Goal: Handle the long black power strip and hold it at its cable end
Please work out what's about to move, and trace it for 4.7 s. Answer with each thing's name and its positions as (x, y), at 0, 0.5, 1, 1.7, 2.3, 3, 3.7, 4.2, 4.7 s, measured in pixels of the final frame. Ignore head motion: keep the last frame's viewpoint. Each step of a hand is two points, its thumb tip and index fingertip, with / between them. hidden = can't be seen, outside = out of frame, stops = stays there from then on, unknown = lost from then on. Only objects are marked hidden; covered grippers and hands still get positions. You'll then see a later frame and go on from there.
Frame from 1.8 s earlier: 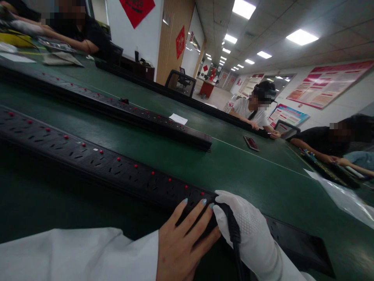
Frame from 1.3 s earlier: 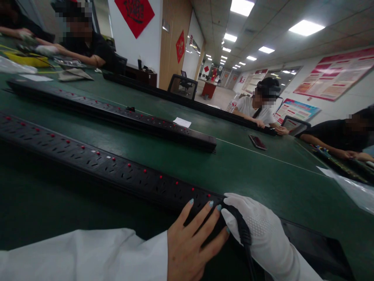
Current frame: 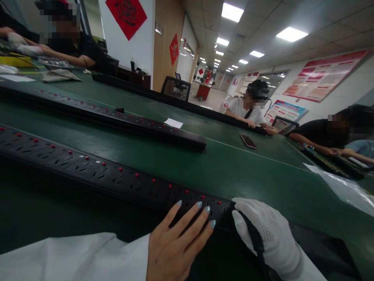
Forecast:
black power plug with cord: (248, 225) (245, 221) (243, 218) stops
left hand: (200, 247)/(216, 224) (205, 238)/(217, 222) (206, 238)/(216, 224) (207, 239)/(216, 221) (206, 240)/(216, 222) (204, 242)/(216, 220) stops

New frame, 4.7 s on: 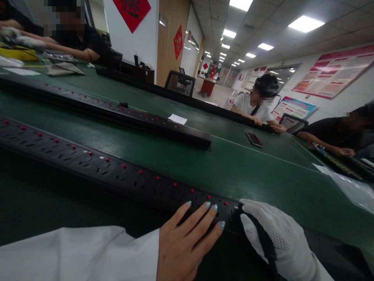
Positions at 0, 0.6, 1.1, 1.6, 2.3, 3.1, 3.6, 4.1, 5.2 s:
black power plug with cord: (254, 222) (257, 226) (273, 228) (237, 222) (238, 220) (236, 222) (236, 220) (237, 219) hidden
left hand: (210, 246)/(226, 224) (205, 250)/(225, 224) (202, 256)/(224, 225) (201, 258)/(224, 225) (202, 254)/(223, 225) (203, 258)/(223, 225) (203, 254)/(224, 225) (205, 249)/(223, 225) (204, 253)/(224, 226)
right hand: (246, 218)/(244, 206) (246, 215)/(246, 207) (255, 215)/(253, 204) (229, 208)/(228, 200) (235, 207)/(228, 197) (226, 210)/(219, 190) (225, 212)/(224, 198) (223, 214)/(224, 197) unknown

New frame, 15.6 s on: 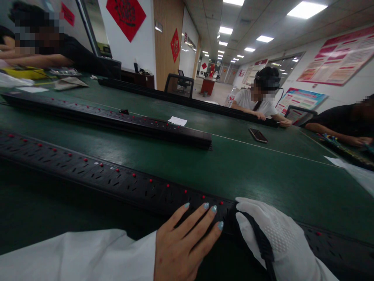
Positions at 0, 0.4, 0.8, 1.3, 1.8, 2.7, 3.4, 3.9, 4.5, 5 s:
black power plug with cord: (250, 222) (251, 222) (258, 226) (267, 226) (361, 214) (244, 221) (241, 219) (241, 219) (239, 217) (241, 220)
left hand: (208, 245)/(223, 225) (209, 244)/(223, 226) (209, 244)/(224, 227) (205, 249)/(225, 224) (206, 250)/(223, 223) (204, 252)/(222, 224) (205, 248)/(224, 224) (211, 243)/(223, 227) (210, 239)/(223, 228) (209, 243)/(223, 227)
right hand: (241, 218)/(239, 204) (243, 216)/(238, 205) (250, 215)/(245, 206) (255, 217)/(252, 207) (310, 192)/(299, 178) (239, 208)/(232, 196) (230, 210)/(226, 195) (237, 216)/(231, 197) (235, 217)/(231, 198) (235, 216)/(229, 201)

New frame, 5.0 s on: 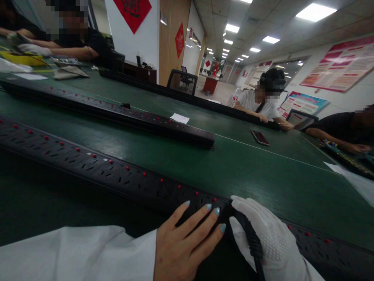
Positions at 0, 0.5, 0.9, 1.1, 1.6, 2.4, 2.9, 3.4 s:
black power plug with cord: (244, 222) (243, 224) (246, 225) (251, 227) (254, 225) stops
right hand: (237, 218)/(232, 203) (228, 211)/(229, 213) (235, 211)/(232, 209) (241, 213)/(237, 212) (247, 220)/(245, 216) stops

